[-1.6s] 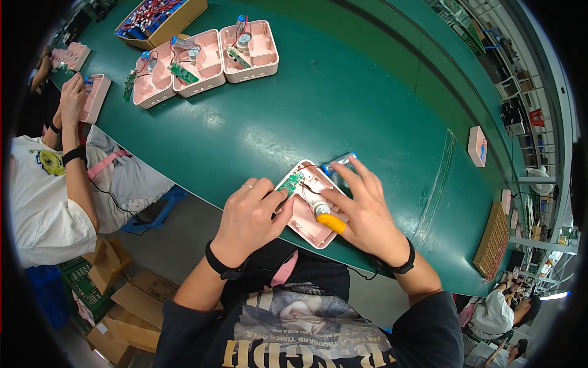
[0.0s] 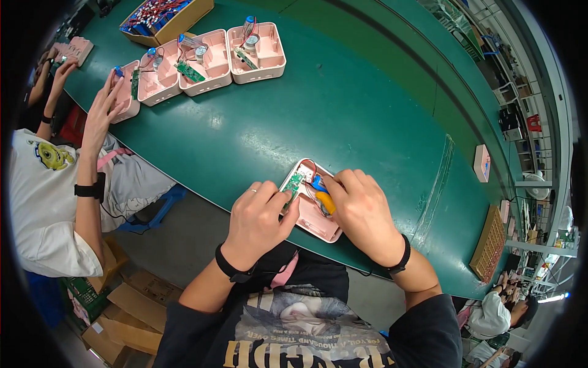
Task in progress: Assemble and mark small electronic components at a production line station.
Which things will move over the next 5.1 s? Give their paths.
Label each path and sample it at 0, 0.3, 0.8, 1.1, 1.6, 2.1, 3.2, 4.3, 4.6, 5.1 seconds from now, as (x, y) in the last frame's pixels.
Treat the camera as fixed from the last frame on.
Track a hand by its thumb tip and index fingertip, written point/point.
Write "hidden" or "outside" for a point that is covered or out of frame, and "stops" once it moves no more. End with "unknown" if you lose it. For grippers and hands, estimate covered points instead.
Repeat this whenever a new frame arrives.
pink plastic housing with speaker: hidden hidden (186, 207) (203, 214) (227, 198) (377, 86) (362, 89) stops
pink plastic housing with speaker: (204, 62) (204, 62) (204, 62) (204, 62) (204, 62) (209, 64) (231, 192) (231, 192) (232, 192) (235, 204)
blue cylindrical battery: (321, 184) (278, 184) (221, 187) (225, 194) (242, 187) (390, 92) (378, 98) stops
green circuit board: (190, 72) (190, 72) (190, 72) (190, 72) (190, 72) (194, 75) (215, 173) (228, 170) (238, 160) (216, 180)
blue cylindrical battery: (188, 41) (188, 41) (188, 41) (188, 41) (188, 41) (194, 49) (262, 169) hidden hidden hidden
right hand: (337, 202)/(329, 180) (310, 202)/(308, 191) (277, 197)/(275, 191) (282, 190)/(273, 179) (300, 214)/(291, 202) (388, 122)/(388, 113) (269, 178)/(277, 165) (267, 178)/(259, 167) (277, 174)/(273, 163) (259, 184)/(254, 174)

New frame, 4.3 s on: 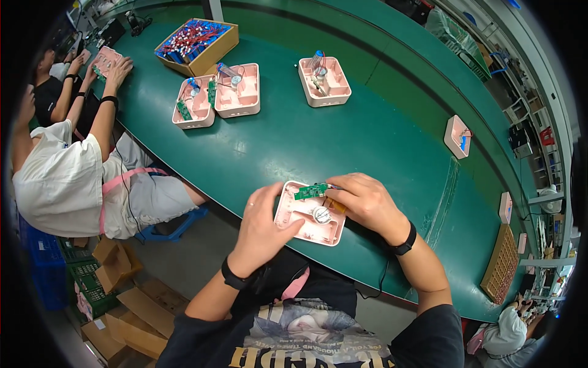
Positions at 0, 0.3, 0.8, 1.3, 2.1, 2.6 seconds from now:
pink plastic housing with speaker: (311, 213) (314, 213) (321, 223) (326, 227) (322, 209) (320, 212)
green circuit board: (311, 191) (324, 182) (305, 198) (313, 200) (299, 187) (299, 188)
left hand: (296, 213)/(289, 190) (297, 218)/(292, 186) (310, 218)/(314, 191) (311, 220)/(311, 209) (296, 208)/(293, 206) (292, 207)/(291, 204)
right hand: (335, 205)/(331, 193) (347, 201)/(347, 190) (334, 208)/(330, 198) (336, 212)/(329, 200) (357, 220)/(354, 197) (348, 227)/(339, 221)

